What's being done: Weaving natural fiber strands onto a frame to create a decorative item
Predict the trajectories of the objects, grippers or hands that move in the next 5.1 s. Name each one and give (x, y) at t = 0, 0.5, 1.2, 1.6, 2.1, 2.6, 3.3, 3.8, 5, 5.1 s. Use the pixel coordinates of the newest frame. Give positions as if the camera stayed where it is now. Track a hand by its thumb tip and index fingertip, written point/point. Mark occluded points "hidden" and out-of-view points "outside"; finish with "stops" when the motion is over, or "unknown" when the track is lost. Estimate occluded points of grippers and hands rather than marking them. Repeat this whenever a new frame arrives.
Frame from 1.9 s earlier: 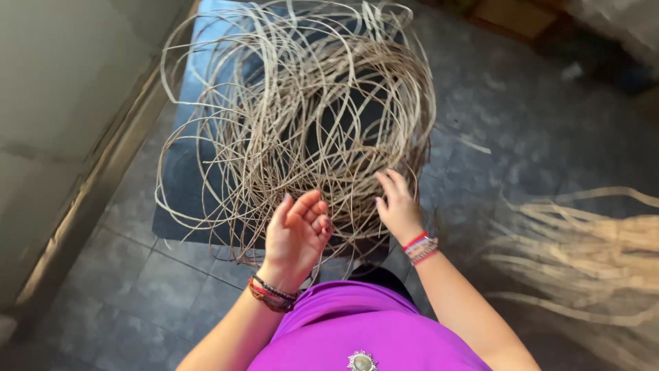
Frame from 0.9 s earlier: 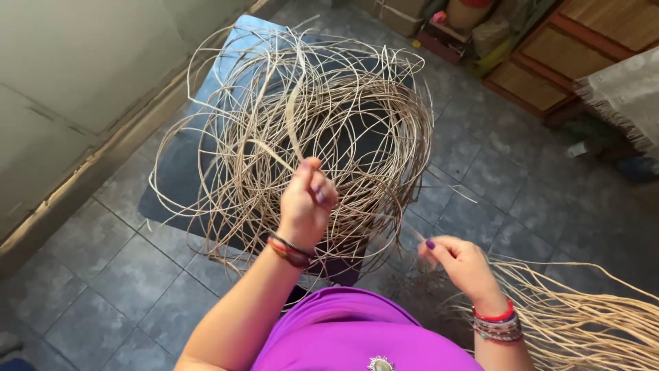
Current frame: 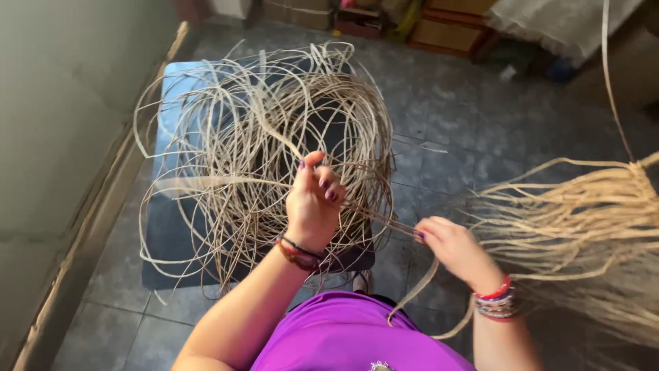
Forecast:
thin tan fiber strand: (371, 213) (428, 256) (556, 355) outside outside outside outside outside outside outside
left hand: (304, 163)/(318, 156) (413, 249)/(429, 224) (615, 359)/outside outside outside outside outside outside outside outside
right hand: (423, 232)/(416, 233) (432, 294)/(428, 305) outside outside outside outside outside outside outside outside

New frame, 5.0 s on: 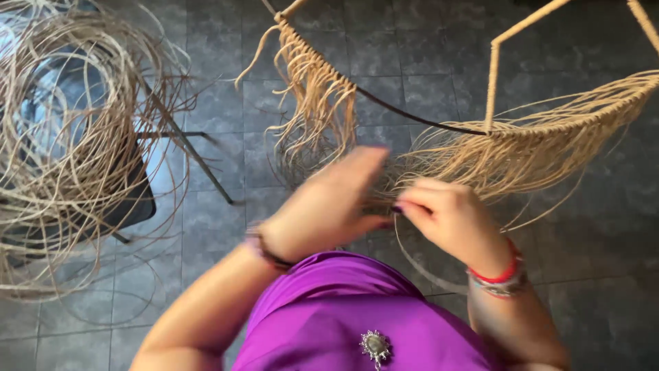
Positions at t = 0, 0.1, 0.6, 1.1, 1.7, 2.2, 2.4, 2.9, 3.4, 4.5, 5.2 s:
thin tan fiber strand: (396, 218) (387, 206) (375, 202) (374, 193) (373, 185) (384, 179) (383, 126) (378, 123) (390, 139) (395, 167) (396, 159)
left hand: (389, 223)/(388, 154) (386, 207)/(388, 184) (376, 217)/(379, 170) (369, 217)/(372, 151) (337, 178)/(342, 172) (365, 194)/(367, 144) (346, 205)/(350, 181) (378, 135)/(370, 115) (370, 173)/(374, 171) (288, 98)/(274, 118) (383, 116)/(395, 95)
right hand: (402, 203)/(402, 208) (395, 196)/(398, 203) (376, 201)/(374, 206) (395, 192)/(395, 197) (408, 193)/(413, 207) (436, 173)/(423, 169) (462, 122)/(440, 117) (391, 109)/(387, 106) (393, 172)/(377, 160) (400, 160)/(392, 158) (398, 154)/(389, 147)

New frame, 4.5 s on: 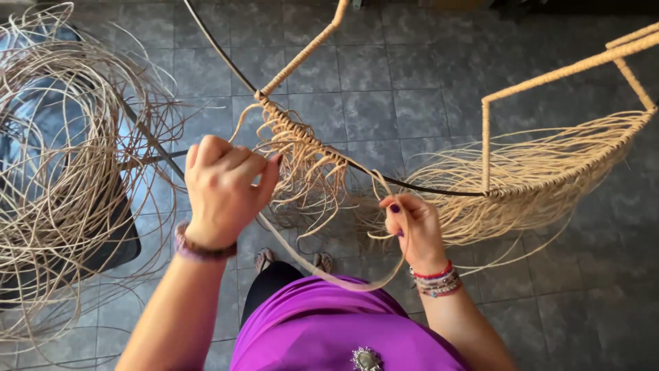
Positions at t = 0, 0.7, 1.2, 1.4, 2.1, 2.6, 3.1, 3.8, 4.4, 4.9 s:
thin tan fiber strand: (386, 222) (387, 204) (380, 194) (372, 198) (380, 197) (374, 176) (371, 175) (357, 161) (329, 182) (315, 197)
metal hoop frame with fiber fringe: (438, 180) (438, 180) (438, 180) (438, 180) (438, 180) (438, 180) (438, 180) (438, 180) (438, 180) (430, 194)
left hand: (275, 158)/(261, 179) (373, 168)/(385, 149) (366, 162)/(374, 153) (284, 155)/(287, 132) (376, 199)/(393, 178) (381, 117)/(392, 160) (360, 91)/(354, 124) (352, 72)/(352, 104) (328, 196)/(343, 220) (305, 207)/(299, 233)
right hand: (391, 206)/(383, 205) (389, 198)/(380, 191) (387, 200)/(377, 191) (388, 201)/(378, 193) (397, 197)/(381, 188) (388, 200)/(385, 193) (384, 208)/(372, 199) (382, 202)/(368, 193) (357, 213)/(348, 212) (362, 182)/(367, 182)

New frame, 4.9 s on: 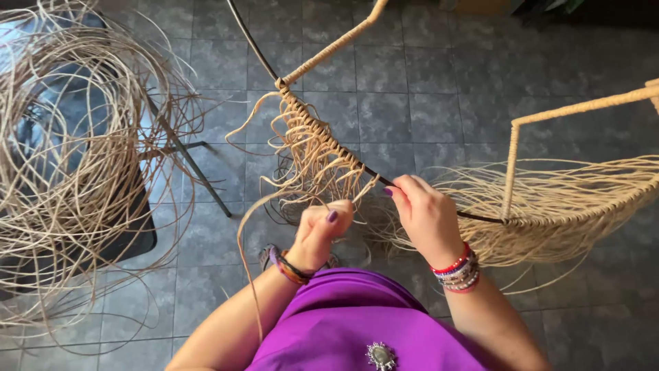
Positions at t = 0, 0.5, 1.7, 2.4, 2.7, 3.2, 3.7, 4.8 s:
thin tan fiber strand: (345, 203) (330, 211) hidden hidden hidden hidden hidden hidden
thin tan fiber strand: hidden hidden hidden (61, 157) outside outside outside outside
metal hoop frame with fiber fringe: (453, 204) (450, 197) (66, 173) stops
left hand: (335, 212)/(326, 239) (349, 193)/(342, 195) (167, 197)/(165, 165) (10, 200)/(25, 184) outside/(5, 131) outside outside/(15, 137) outside/(1, 145)
right hand: (390, 189)/(394, 189) (390, 184)/(393, 185) (216, 212)/(189, 189) (70, 167)/(52, 159) outside (26, 173)/(30, 159) (52, 185)/(44, 175) (18, 207)/(7, 176)

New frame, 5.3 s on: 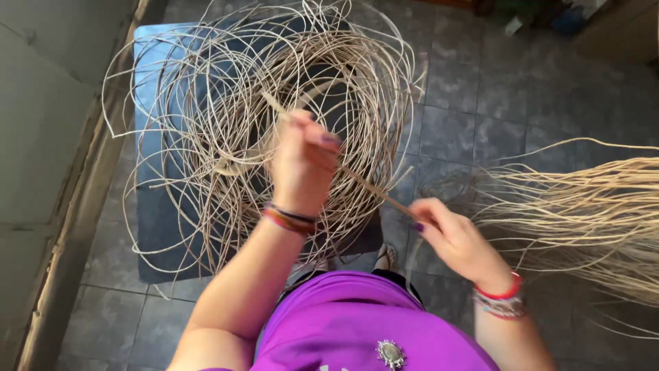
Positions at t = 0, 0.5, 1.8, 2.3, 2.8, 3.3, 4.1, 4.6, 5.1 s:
thin tan fiber strand: (360, 181) (361, 169) (361, 183) (362, 191) (381, 197) (399, 207) (556, 306) outside outside
left hand: (290, 114)/(306, 116) (291, 126)/(313, 105) (295, 130)/(325, 99) (287, 124)/(306, 95) (341, 140)/(359, 119) (354, 177)/(392, 158) (545, 241)/(561, 252) outside (629, 363)/outside
right hand: (423, 224)/(412, 208) (417, 209)/(397, 211) (416, 207)/(402, 215) (427, 218)/(413, 223) (416, 212)/(399, 209) (422, 218)/(403, 217) (576, 347)/(564, 335) outside outside

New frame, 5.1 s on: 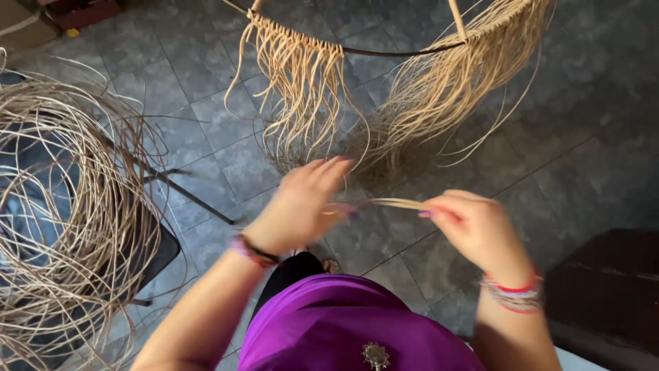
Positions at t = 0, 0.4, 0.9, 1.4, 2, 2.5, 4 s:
thin tan fiber strand: (396, 204) (382, 157) (380, 130) (405, 112) (379, 96) (370, 18) (401, 109)
left hand: (348, 213)/(351, 159) (298, 159)/(303, 154) (312, 147)/(316, 144) (389, 119)/(392, 110) (336, 105)/(342, 101) (403, 107)/(404, 97) (359, 26)/(371, 20)
right hand: (430, 211)/(423, 208) (454, 170)/(444, 168) (430, 125)/(425, 131) (423, 111)/(414, 111) (428, 96)/(421, 99) (425, 19)/(410, 13) (411, 92)/(403, 96)

